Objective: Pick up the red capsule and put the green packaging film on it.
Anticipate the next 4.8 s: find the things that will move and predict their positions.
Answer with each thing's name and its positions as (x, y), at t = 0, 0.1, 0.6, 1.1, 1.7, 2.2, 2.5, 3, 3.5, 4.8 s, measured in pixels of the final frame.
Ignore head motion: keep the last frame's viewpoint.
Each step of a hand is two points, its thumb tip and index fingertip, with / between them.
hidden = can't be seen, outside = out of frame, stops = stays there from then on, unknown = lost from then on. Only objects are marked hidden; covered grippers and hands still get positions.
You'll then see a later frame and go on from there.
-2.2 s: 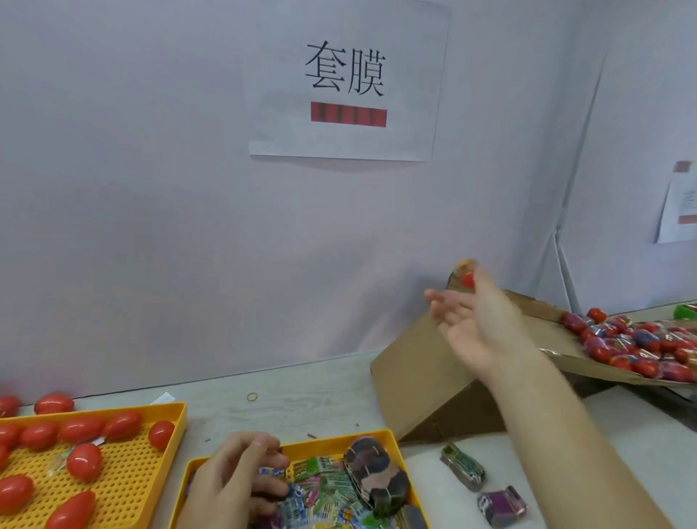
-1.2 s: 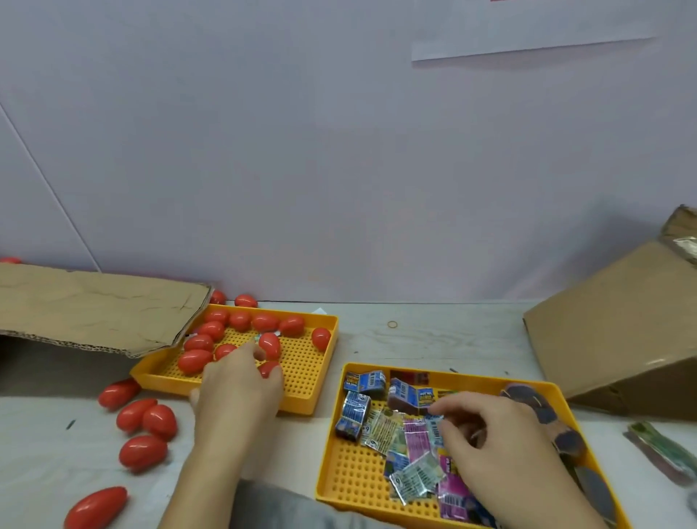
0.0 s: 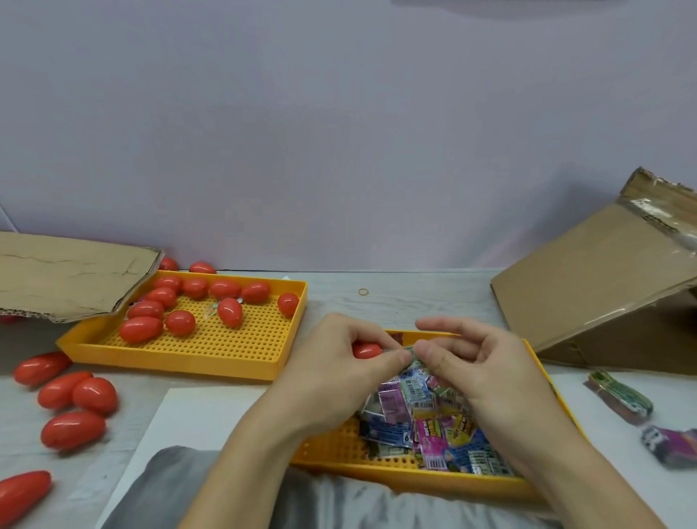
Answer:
red capsule: (367, 351) (363, 337) (368, 338) (373, 339) (383, 355) (380, 328) (398, 325) (392, 325) (405, 326) (402, 325)
green packaging film: (408, 354) (418, 346) (396, 337) (425, 323) (434, 328) (448, 323) (433, 326) (412, 326) (427, 325) (421, 318)
left hand: (416, 343)/(411, 362) (419, 323)/(402, 360) (397, 291)/(383, 353) (416, 319)/(419, 328) (436, 342)/(434, 352) (390, 330)/(398, 309) (407, 329)/(402, 309) (409, 326)/(396, 301) (428, 335)/(415, 305) (420, 337)/(417, 304)
right hand: (419, 344)/(411, 322) (432, 327)/(421, 317) (416, 339)/(400, 328) (424, 323)/(411, 327) (441, 326)/(428, 328) (446, 320)/(447, 316) (436, 322)/(437, 316) (414, 338)/(418, 332) (431, 318)/(425, 312) (418, 333)/(422, 312)

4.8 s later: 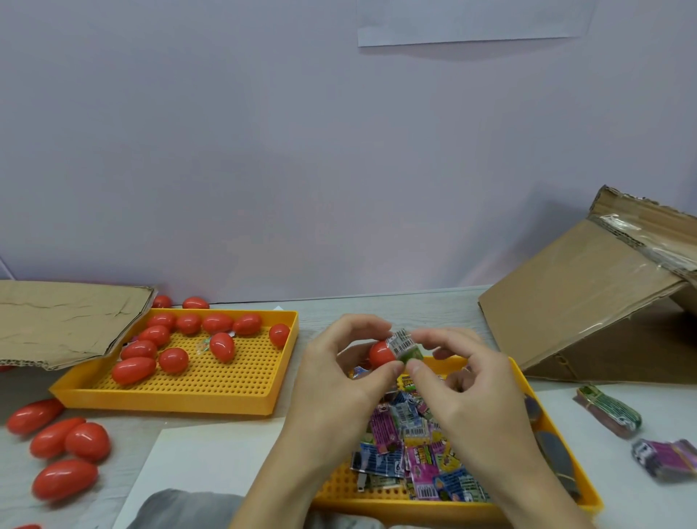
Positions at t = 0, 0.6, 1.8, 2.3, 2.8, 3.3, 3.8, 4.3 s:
red capsule: (386, 353) (387, 352) (391, 368) (392, 368) (402, 365) (400, 368) (401, 367) (416, 352)
green packaging film: (404, 346) (402, 343) (393, 355) (397, 356) (405, 356) (401, 360) (406, 359) (414, 353)
left hand: (405, 364)/(399, 332) (414, 350)/(397, 336) (398, 342)/(414, 367) (391, 340)/(424, 363) (410, 332)/(418, 391) (390, 333)/(389, 396) (398, 331)/(423, 354) (419, 337)/(412, 342)
right hand: (403, 361)/(404, 339) (377, 374)/(398, 335) (377, 388)/(372, 350) (379, 386)/(372, 350) (380, 383)/(379, 358) (376, 384)/(376, 357) (373, 380)/(377, 332) (380, 368)/(393, 326)

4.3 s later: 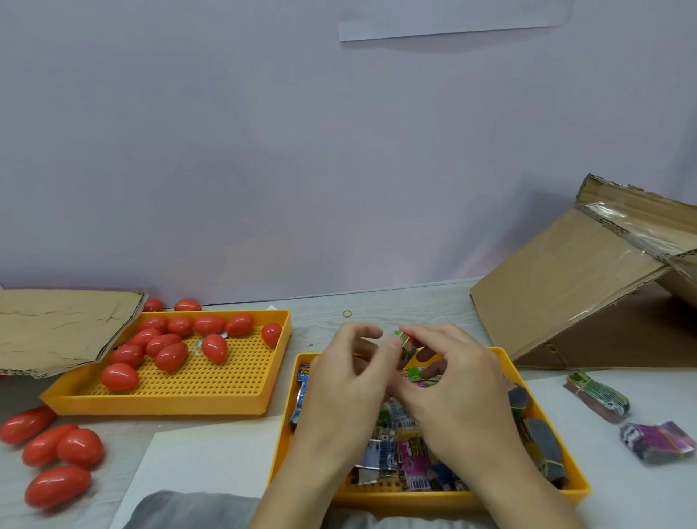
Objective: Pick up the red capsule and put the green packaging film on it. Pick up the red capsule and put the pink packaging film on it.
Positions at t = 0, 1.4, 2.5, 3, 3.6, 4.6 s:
red capsule: (404, 346) (404, 336) (399, 338) (394, 338) (430, 354) hidden
green packaging film: (403, 347) (404, 329) (399, 337) (394, 343) (422, 346) hidden
left hand: (407, 331)/(400, 336) (388, 337)/(398, 331) (399, 331)/(409, 336) (386, 335)/(417, 343) (343, 315)/(358, 321) (263, 337)/(287, 309)
right hand: (369, 364)/(382, 321) (395, 358)/(396, 309) (392, 357)/(393, 315) (378, 361)/(385, 308) (432, 338)/(416, 353) (413, 374)/(395, 369)

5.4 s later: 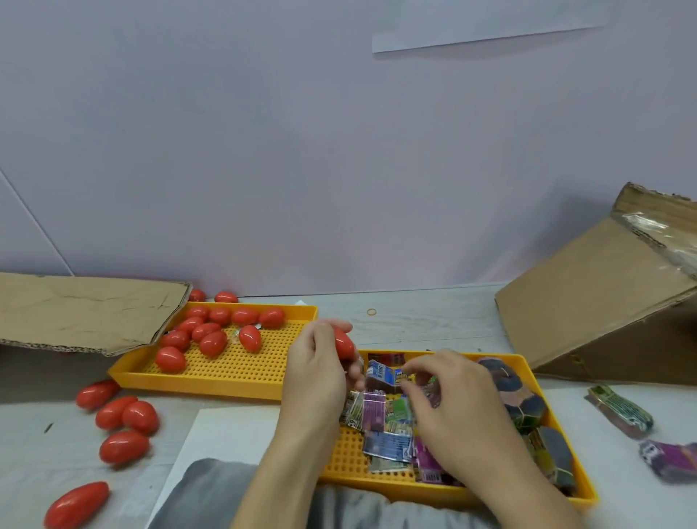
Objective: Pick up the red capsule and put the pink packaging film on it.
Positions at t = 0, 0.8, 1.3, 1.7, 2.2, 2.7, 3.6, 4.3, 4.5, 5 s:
red capsule: (343, 346) (354, 340) (342, 343) (369, 360) (376, 371) (378, 378) (375, 370) (394, 345) (396, 347) (402, 347)
pink packaging film: (374, 411) (371, 416) (392, 381) (422, 359) (422, 362) (417, 363) (415, 354) (443, 332) (442, 333) (437, 342)
left hand: (326, 324)/(350, 328) (337, 319)/(362, 328) (369, 317)/(370, 358) (417, 354)/(405, 376) (422, 357)/(402, 394) (418, 355)/(403, 391) (407, 353)/(408, 370) (406, 343)/(399, 327) (414, 357)/(398, 324) (418, 357)/(407, 332)
right hand: (396, 372)/(393, 359) (360, 429)/(362, 406) (409, 356)/(398, 374) (437, 340)/(419, 344) (424, 337)/(406, 366) (423, 353)/(412, 374) (419, 354)/(423, 375) (461, 329)/(446, 339) (457, 328)/(443, 341) (451, 328)/(438, 351)

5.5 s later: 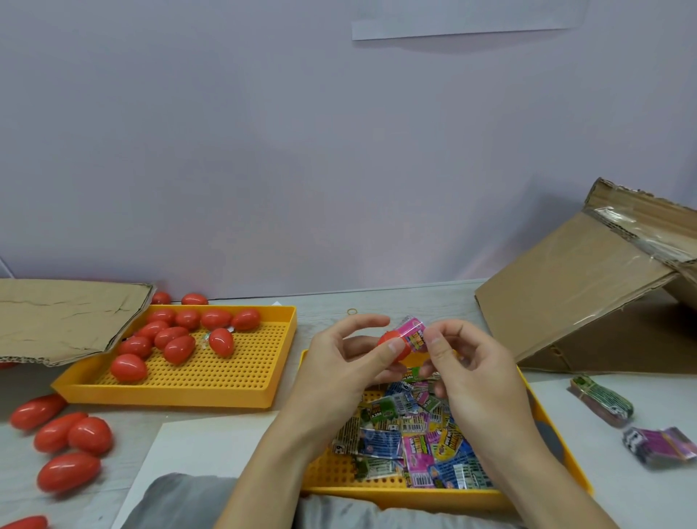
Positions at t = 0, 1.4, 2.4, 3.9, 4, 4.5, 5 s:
pink packaging film: (412, 335) (403, 343) (401, 336) (401, 345) (401, 344) (403, 345) (401, 338)
left hand: (403, 340)/(396, 318) (416, 362)/(411, 338) (415, 347)/(403, 334) (403, 330)/(421, 349) (403, 331)/(420, 351) (398, 331)/(416, 338) (389, 314)/(427, 340)
right hand: (429, 330)/(414, 335) (407, 341)/(401, 336) (384, 365)/(399, 329) (389, 364)/(383, 339) (388, 362)/(383, 338) (384, 356)/(382, 357) (379, 360)/(391, 321)

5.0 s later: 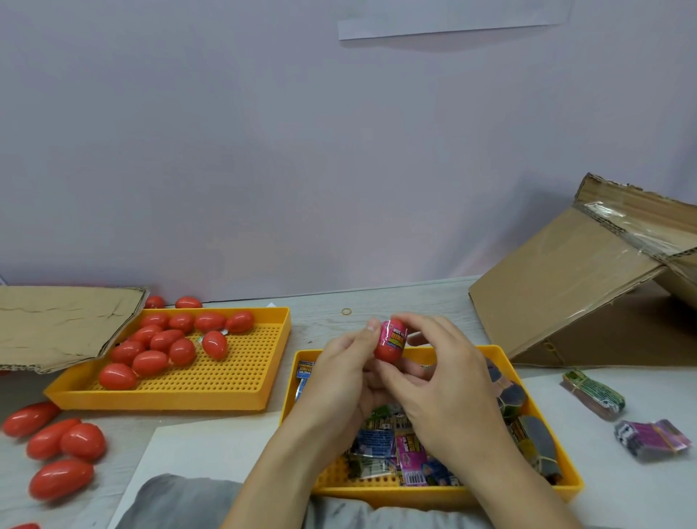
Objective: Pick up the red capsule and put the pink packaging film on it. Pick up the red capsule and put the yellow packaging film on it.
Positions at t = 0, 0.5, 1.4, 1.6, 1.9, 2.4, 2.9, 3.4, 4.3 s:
red capsule: (391, 341) (392, 343) (405, 334) (401, 338) (398, 332) (384, 332) (516, 206) hidden hidden
pink packaging film: (392, 337) (393, 342) (407, 329) (401, 338) (398, 330) (388, 328) (514, 197) hidden hidden
red capsule: (215, 345) (215, 345) (215, 345) (215, 345) (215, 345) (215, 345) (215, 345) (215, 345) (297, 309)
left hand: (379, 313)/(417, 338) (390, 318)/(419, 355) (386, 334)/(406, 331) (393, 326)/(410, 331) (384, 319)/(412, 329) (384, 322)/(388, 322) (350, 313)/(365, 321) (306, 308)/(317, 310) (309, 287)/(321, 289)
right hand: (370, 359)/(382, 320) (375, 355)/(375, 331) (387, 342)/(393, 322) (384, 350)/(390, 317) (379, 346)/(386, 315) (374, 349)/(378, 322) (532, 193)/(496, 218) (384, 346)/(366, 334) (329, 457)/(323, 408)

